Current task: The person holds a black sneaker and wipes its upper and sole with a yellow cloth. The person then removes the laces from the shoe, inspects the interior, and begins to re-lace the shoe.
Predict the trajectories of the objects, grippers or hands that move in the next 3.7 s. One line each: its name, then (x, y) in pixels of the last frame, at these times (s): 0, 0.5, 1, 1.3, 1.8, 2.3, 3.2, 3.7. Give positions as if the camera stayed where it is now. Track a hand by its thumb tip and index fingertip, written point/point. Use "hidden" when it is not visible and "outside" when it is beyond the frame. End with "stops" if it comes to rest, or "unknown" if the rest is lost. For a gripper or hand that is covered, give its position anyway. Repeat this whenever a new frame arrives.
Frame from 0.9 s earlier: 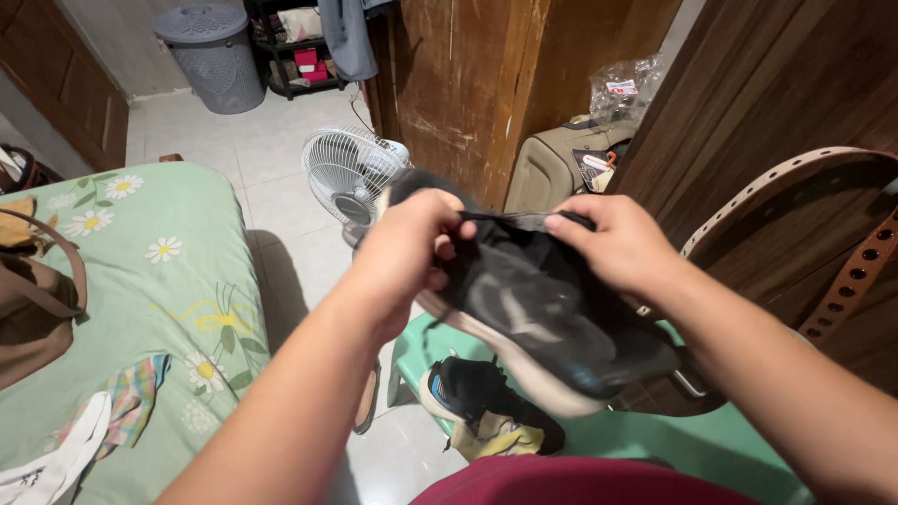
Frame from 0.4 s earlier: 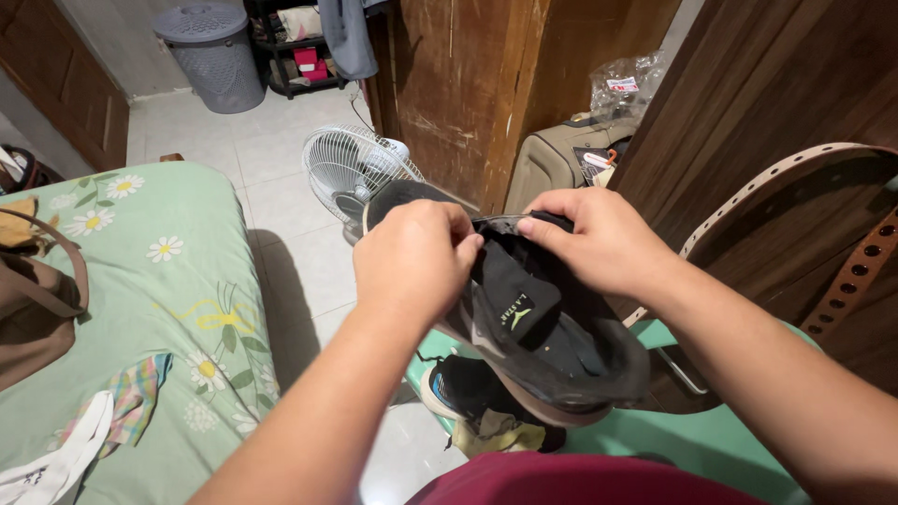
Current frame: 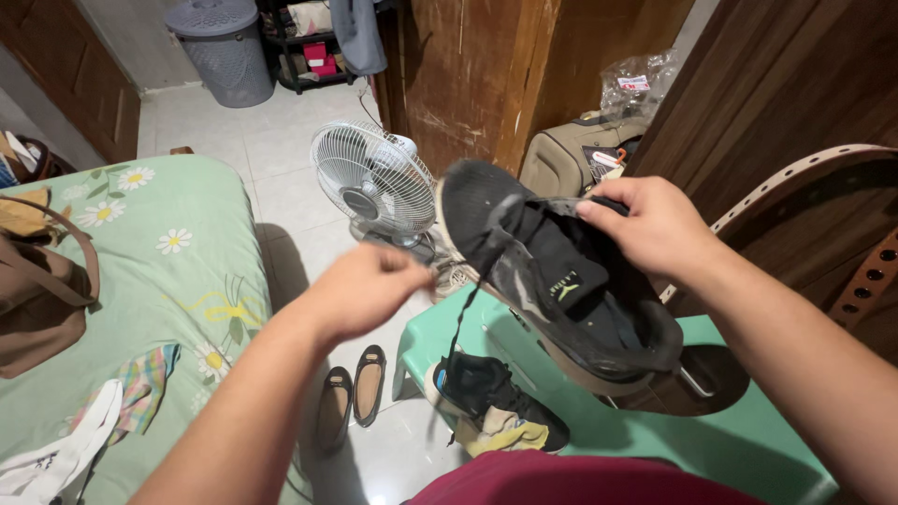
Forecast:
black sneaker with white sole: (547, 278) (535, 291) (553, 271) (553, 261) (520, 297) (485, 277) (499, 291) (504, 294)
black shoelace: (477, 285) (453, 313) (468, 273) (485, 246) (434, 335) (446, 307) (474, 341) (475, 287)
left hand: (436, 274)/(432, 287) (501, 270)/(487, 275) (363, 412)/(353, 401) (421, 326)/(397, 328) (481, 235)/(479, 248) (438, 192)/(432, 204) (495, 281)/(480, 266) (431, 214)/(436, 223)
right hand: (582, 210)/(584, 215) (555, 217)/(556, 221) (587, 202)/(589, 203) (593, 193)/(595, 190) (543, 243)/(543, 233) (525, 244)/(518, 231) (525, 222)/(517, 203) (535, 277)/(528, 267)

